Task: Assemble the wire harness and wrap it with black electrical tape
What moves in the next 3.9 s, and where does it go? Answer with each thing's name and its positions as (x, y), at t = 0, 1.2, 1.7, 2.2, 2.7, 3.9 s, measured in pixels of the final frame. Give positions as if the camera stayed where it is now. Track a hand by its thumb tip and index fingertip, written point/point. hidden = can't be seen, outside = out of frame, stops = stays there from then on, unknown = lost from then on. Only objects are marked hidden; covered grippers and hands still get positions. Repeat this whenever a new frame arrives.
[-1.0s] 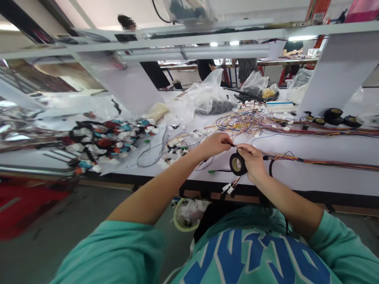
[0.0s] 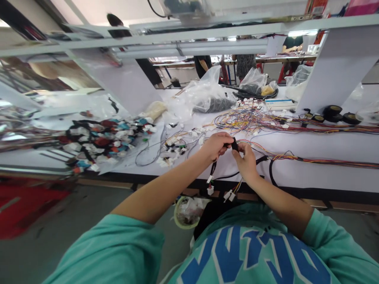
black electrical tape roll: (235, 146) (229, 155) (234, 132) (237, 153) (240, 131) (257, 142)
left hand: (234, 141)/(230, 140) (235, 147)/(235, 145) (232, 147)/(232, 144) (237, 143)/(239, 146) (237, 146)/(236, 143) (239, 150)/(239, 148)
right hand: (234, 151)/(237, 149) (249, 140)/(249, 139) (233, 133)/(234, 127) (245, 172)/(247, 166) (236, 131)/(236, 126) (255, 144)/(262, 135)

